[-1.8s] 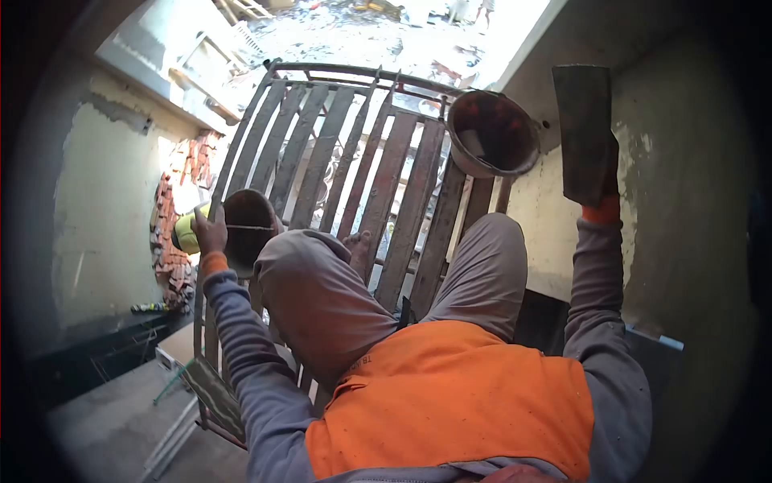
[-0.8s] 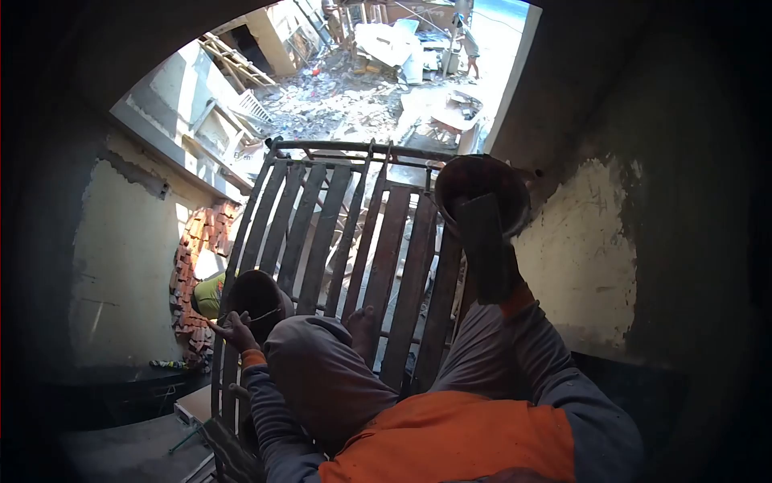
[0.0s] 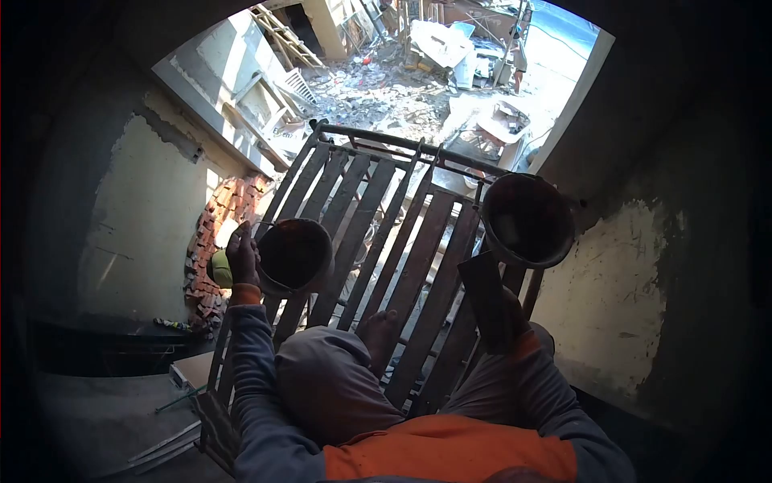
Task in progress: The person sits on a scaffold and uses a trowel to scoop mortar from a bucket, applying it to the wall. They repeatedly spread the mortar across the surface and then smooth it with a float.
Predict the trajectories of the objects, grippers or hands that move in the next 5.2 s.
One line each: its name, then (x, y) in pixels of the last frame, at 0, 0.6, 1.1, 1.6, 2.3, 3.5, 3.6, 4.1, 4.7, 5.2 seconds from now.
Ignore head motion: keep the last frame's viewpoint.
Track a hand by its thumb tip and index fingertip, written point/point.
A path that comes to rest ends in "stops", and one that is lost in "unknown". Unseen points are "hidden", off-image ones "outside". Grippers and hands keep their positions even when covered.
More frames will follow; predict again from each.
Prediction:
dark bucket with wire handle: (293, 256) (314, 244) stops
mortar bucket with a trowel in it: hidden (249, 420) (249, 420) (270, 422) (252, 418) (331, 227) (370, 207) (414, 219) (400, 222) (399, 224)
rectangular plastering float: (486, 302) (469, 311) (462, 290) (466, 286) (450, 280) (468, 288) (476, 293) (511, 314) (514, 277) hidden
left hand: (246, 225)/(249, 223) (260, 229)/(261, 227) (184, 342)/(176, 331) (243, 428)/(241, 438) (224, 440)/(225, 442) (233, 135)/(254, 156) (299, 123)/(310, 146) (415, 165)/(412, 177) (365, 194)/(360, 187) (343, 200)/(331, 180)
right hand: (496, 285)/(483, 288) (469, 298)/(461, 296) (454, 277)/(457, 273) (457, 277)/(464, 269) (448, 265)/(453, 260) (465, 276)/(470, 267) (474, 280)/(479, 272) (511, 295)/(507, 296) (524, 259)/(514, 257) (525, 256)/(526, 253)

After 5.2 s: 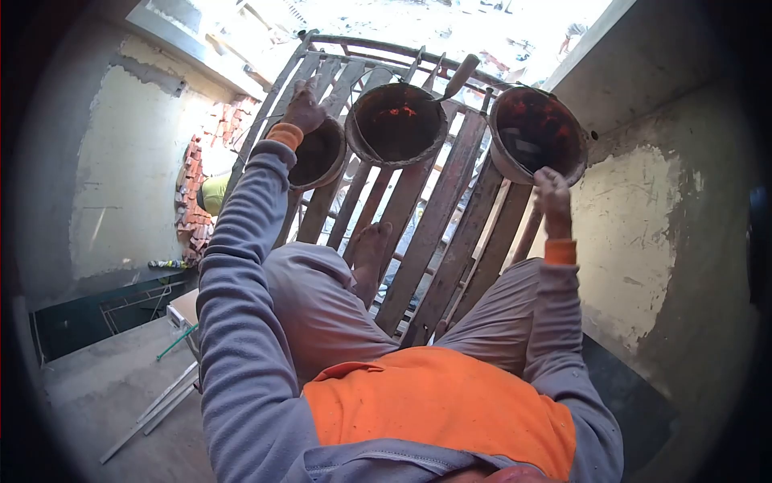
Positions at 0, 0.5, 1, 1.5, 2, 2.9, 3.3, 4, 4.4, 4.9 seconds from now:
left hand: (333, 98)/(319, 79) (236, 128)/(216, 105) (254, 352)/(236, 340) (329, 391)/(319, 383) (316, 402)/(307, 394) (278, 363)/(263, 360) (236, 292)/(224, 295) (233, 285)/(225, 290) stops
right hand: (538, 171)/(538, 169) (470, 207)/(475, 196) (450, 203)/(458, 196) (448, 209)/(448, 202) (426, 211)/(436, 196) (446, 201)/(438, 193) (442, 216)/(452, 194) (302, 247)/(295, 199) (338, 175)/(352, 148) (317, 163)/(337, 139)

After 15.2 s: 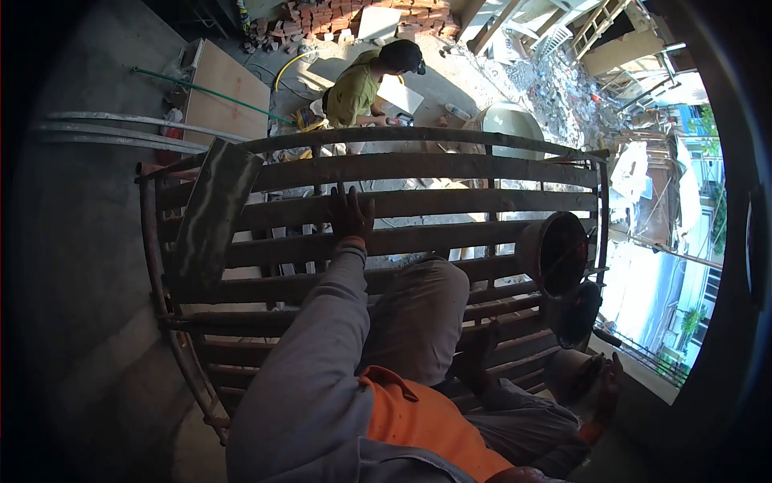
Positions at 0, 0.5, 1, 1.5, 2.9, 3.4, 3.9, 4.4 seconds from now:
right hand: (608, 367)/(613, 354) (608, 367)/(613, 355) (607, 369)/(613, 356) (607, 368)/(614, 356) (605, 382)/(610, 371) (602, 413)/(610, 406) (602, 398)/(606, 393) (594, 410)/(596, 407)

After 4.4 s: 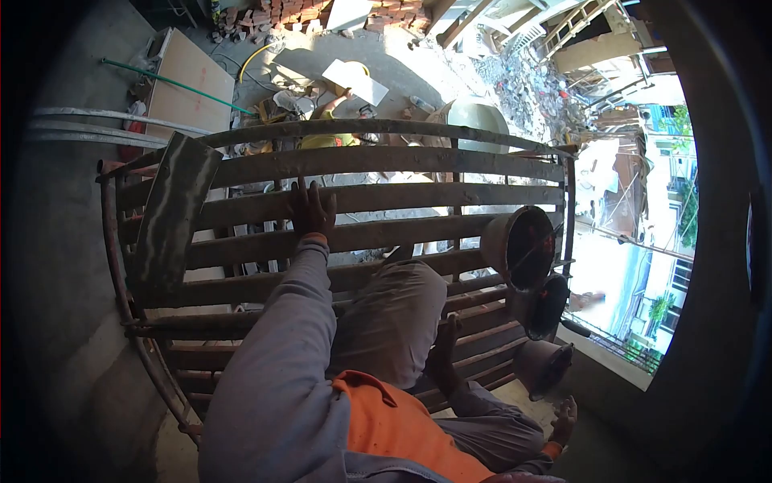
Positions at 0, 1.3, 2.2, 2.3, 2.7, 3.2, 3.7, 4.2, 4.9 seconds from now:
right hand: (567, 400)/(569, 397) (563, 404)/(570, 401) (573, 397)/(580, 392) (574, 395)/(581, 391) (577, 393)/(583, 389) (571, 400)/(577, 397) stops

